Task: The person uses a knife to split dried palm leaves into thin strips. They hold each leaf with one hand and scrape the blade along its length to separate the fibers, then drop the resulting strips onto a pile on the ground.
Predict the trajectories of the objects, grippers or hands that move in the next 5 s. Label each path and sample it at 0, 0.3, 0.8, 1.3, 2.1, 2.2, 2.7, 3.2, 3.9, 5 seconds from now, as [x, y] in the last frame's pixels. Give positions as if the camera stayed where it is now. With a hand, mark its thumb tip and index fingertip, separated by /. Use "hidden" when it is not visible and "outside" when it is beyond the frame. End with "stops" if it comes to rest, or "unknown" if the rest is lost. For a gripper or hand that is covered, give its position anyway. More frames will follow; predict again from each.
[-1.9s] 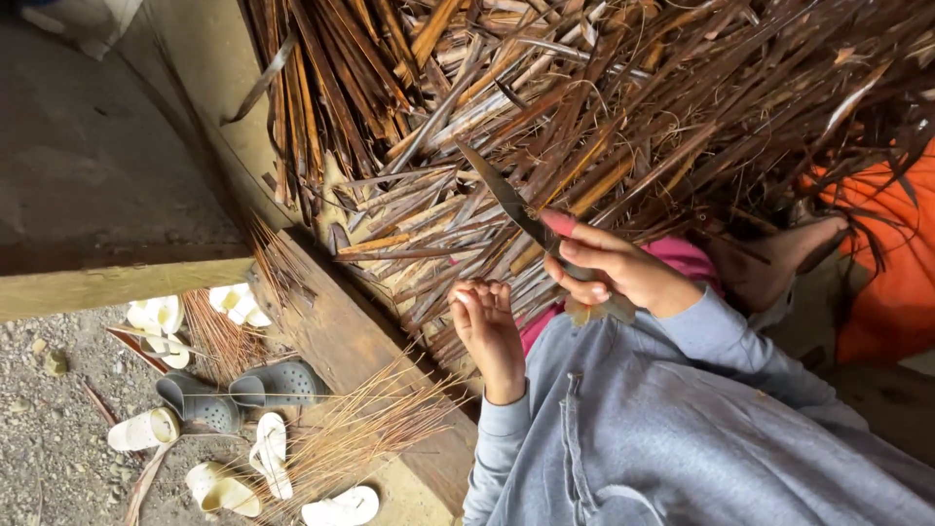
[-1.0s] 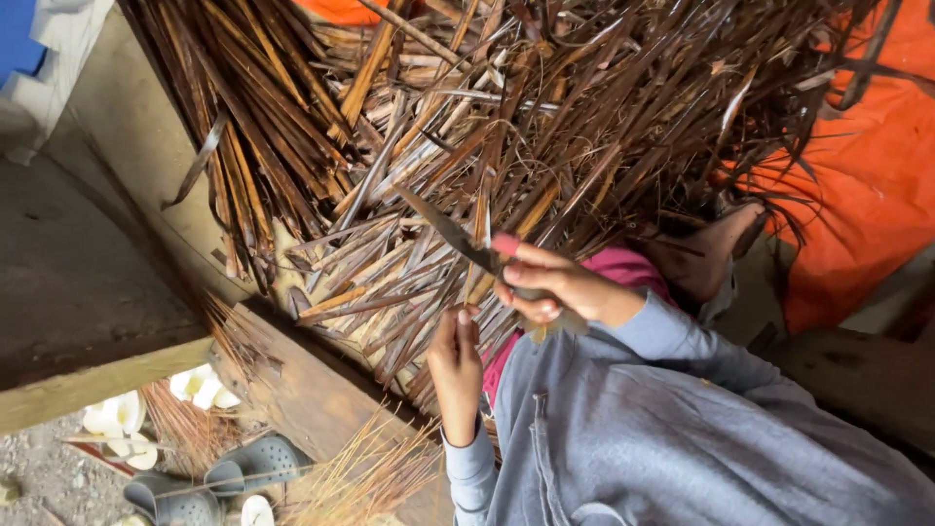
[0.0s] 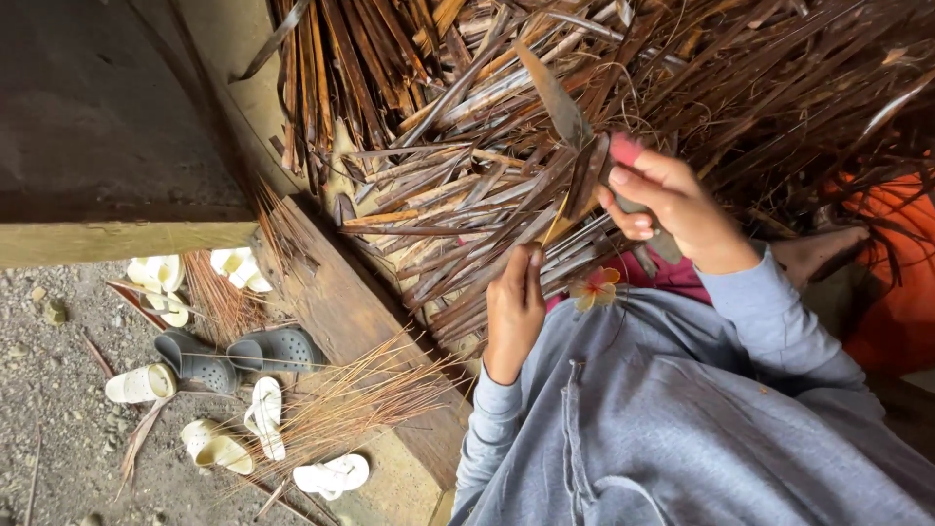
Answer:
knife with worn blade: [596, 153] [577, 178] [596, 152] [543, 231] [560, 227] [569, 222] [637, 153] [704, 85] [676, 149] [654, 127]
thin palm leaf midrib: [606, 134] [597, 141] [530, 160] [562, 205] [570, 184] [577, 185] [356, 374] hidden hidden hidden
left hand: [533, 260]/[542, 263] [535, 250]/[543, 254] [508, 254]/[511, 270] [524, 257]/[535, 271] [533, 243]/[542, 227] [542, 239]/[546, 225] [418, 298]/[424, 291] [354, 293]/[358, 289] [428, 86]/[394, 74] [412, 64]/[418, 73]
right hand: [612, 184]/[592, 162] [600, 194]/[577, 182] [631, 190]/[607, 149] [574, 252]/[546, 219] [583, 246]/[559, 196] [589, 241]/[566, 206] [785, 127]/[774, 136] [700, 115]/[710, 79] [668, 156]/[680, 128] [649, 141]/[654, 107]

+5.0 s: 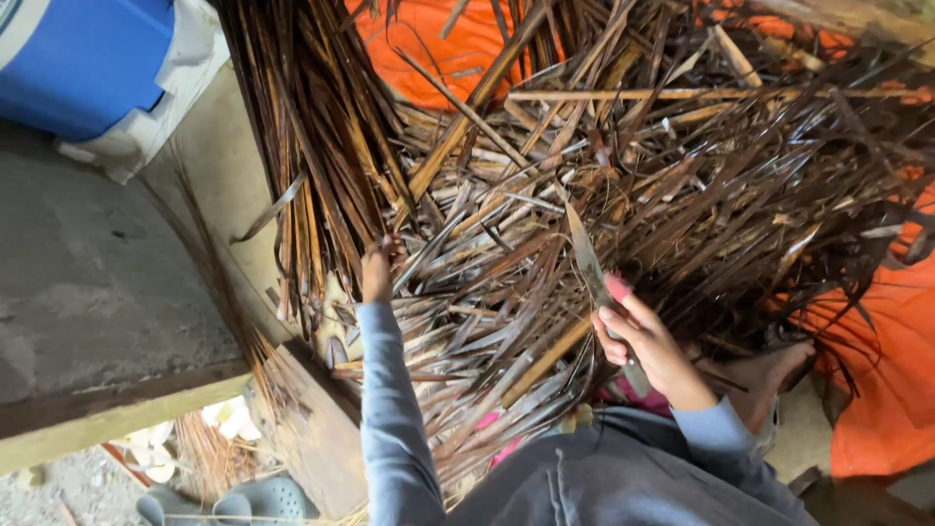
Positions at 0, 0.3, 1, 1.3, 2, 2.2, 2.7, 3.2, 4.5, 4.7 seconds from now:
knife with worn blade: [603, 300] [566, 324] [527, 406] [530, 409] [529, 403] [532, 384] [544, 405] [529, 398] [563, 326] [574, 314]
long brown dried palm leaf: [333, 131] [353, 225] [568, 219] [596, 217] [599, 239] [610, 248] [618, 272] [604, 267] [584, 298] [579, 305]
left hand: [391, 237]/[397, 241] [412, 352]/[418, 356] [505, 402]/[516, 402] [495, 407]/[506, 392] [500, 411]/[506, 409] [506, 412]/[512, 404] [514, 417]/[513, 407] [495, 418]/[503, 400] [455, 446]/[463, 492] [419, 464]/[432, 494]
right hand: [601, 314]/[601, 279] [568, 340]/[561, 302] [543, 425]/[515, 385] [544, 426]/[515, 392] [540, 414]/[515, 397] [550, 391]/[531, 383] [558, 415]/[532, 380] [545, 409]/[526, 399] [569, 343]/[562, 330] [587, 330]/[580, 309]

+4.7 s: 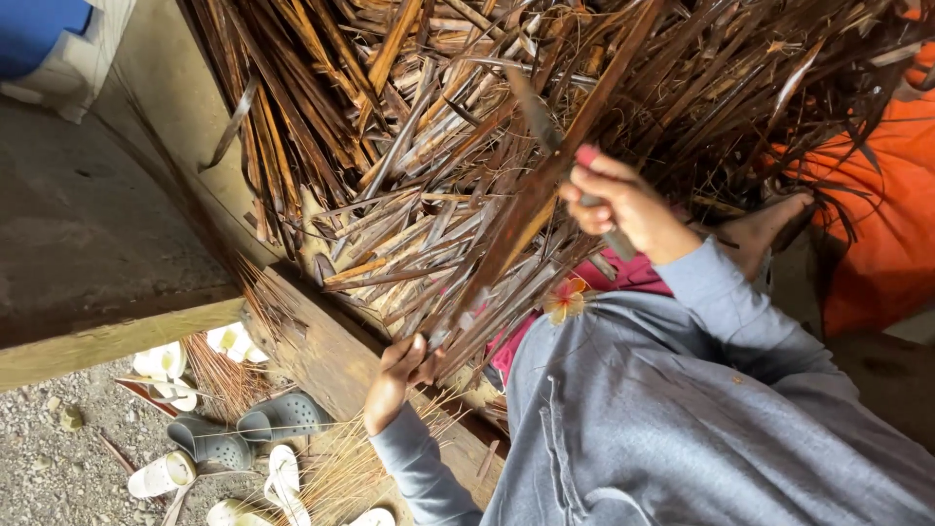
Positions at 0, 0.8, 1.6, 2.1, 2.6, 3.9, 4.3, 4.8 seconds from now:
knife with worn blade: [564, 161] [524, 249] [533, 238] [652, 108] [522, 247] [569, 166] [633, 93] [802, 28]
long brown dried palm leaf: [570, 153] [566, 156] [568, 165] [586, 143] [583, 162] [611, 106] [605, 109] [615, 146]
left hand: [422, 339]/[439, 366] [485, 254]/[507, 276] [485, 271]/[506, 293] [429, 316]/[437, 346] [485, 279]/[488, 274] [498, 251]/[509, 252] [436, 287]/[447, 292] [307, 349]/[313, 338]
right hand: [578, 173]/[570, 157] [539, 262]/[516, 251] [542, 244]/[549, 249] [654, 117]/[641, 89] [532, 253]/[540, 270] [584, 195]/[573, 156] [643, 110]/[634, 70] outside

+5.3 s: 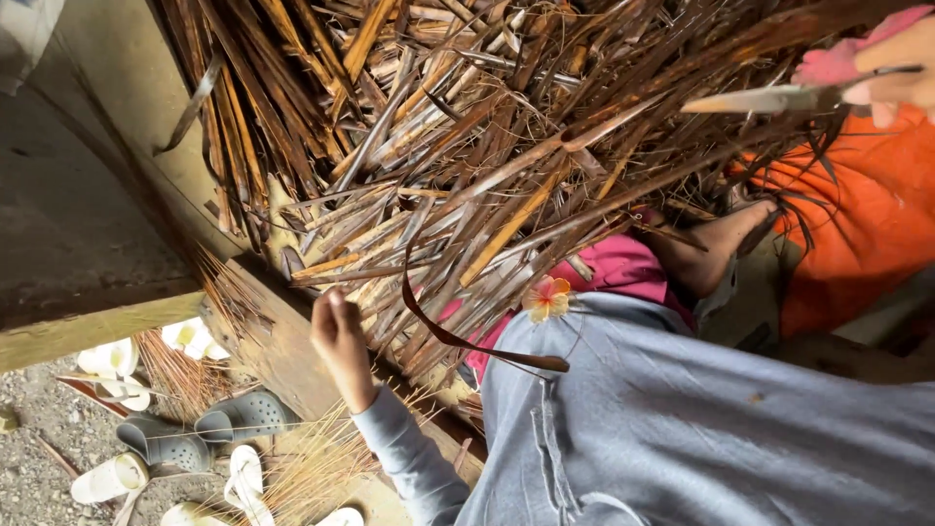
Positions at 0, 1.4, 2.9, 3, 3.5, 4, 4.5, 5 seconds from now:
knife with worn blade: [825, 96] [527, 182] [559, 171] [524, 209] [592, 155] [515, 221] [578, 163] [729, 91]
long brown dried palm leaf: [614, 124] [528, 160] [554, 152] [544, 178] [581, 166] [534, 189] [580, 172] [546, 174]
left hand: [339, 298]/[354, 295] [452, 276]/[462, 272] [418, 316]/[430, 309] [424, 309]/[437, 303] [379, 334]/[389, 327] [462, 274]/[469, 278] [392, 316]/[396, 307] [319, 350]/[313, 337]
right hand: [881, 144]/[791, 97] [547, 200]/[520, 172] [578, 182]/[549, 147] [549, 228]/[518, 197] [602, 166]/[577, 125] [543, 244]/[511, 210] [594, 179]/[567, 138] [738, 67]/[734, 36]

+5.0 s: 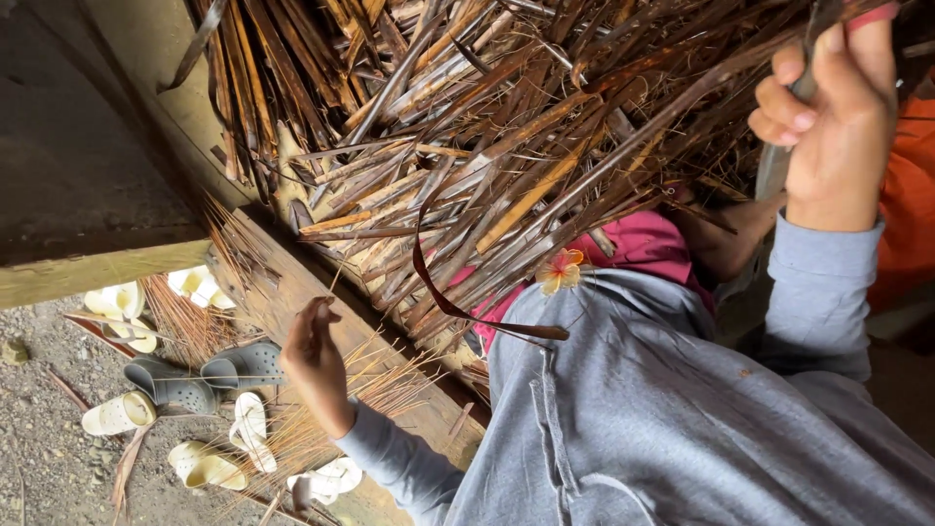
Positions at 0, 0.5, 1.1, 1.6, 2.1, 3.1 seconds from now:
knife with worn blade: [811, 58] [523, 204] [622, 125] [735, 76] [745, 69] [557, 181]
long brown dried palm leaf: [584, 143] [558, 168] [613, 133] [589, 155] [233, 329] [512, 183]
left hand: [326, 313]/[320, 300] [453, 264]/[465, 260] [429, 288]/[440, 285] [358, 319]/[361, 302] [92, 399]/[144, 366] [448, 271]/[458, 256]
right hand: [827, 30]/outside [549, 226]/[514, 190] [640, 139]/[614, 90] [740, 88]/[728, 48] [751, 57]/[761, 13] [568, 180]/[567, 213]

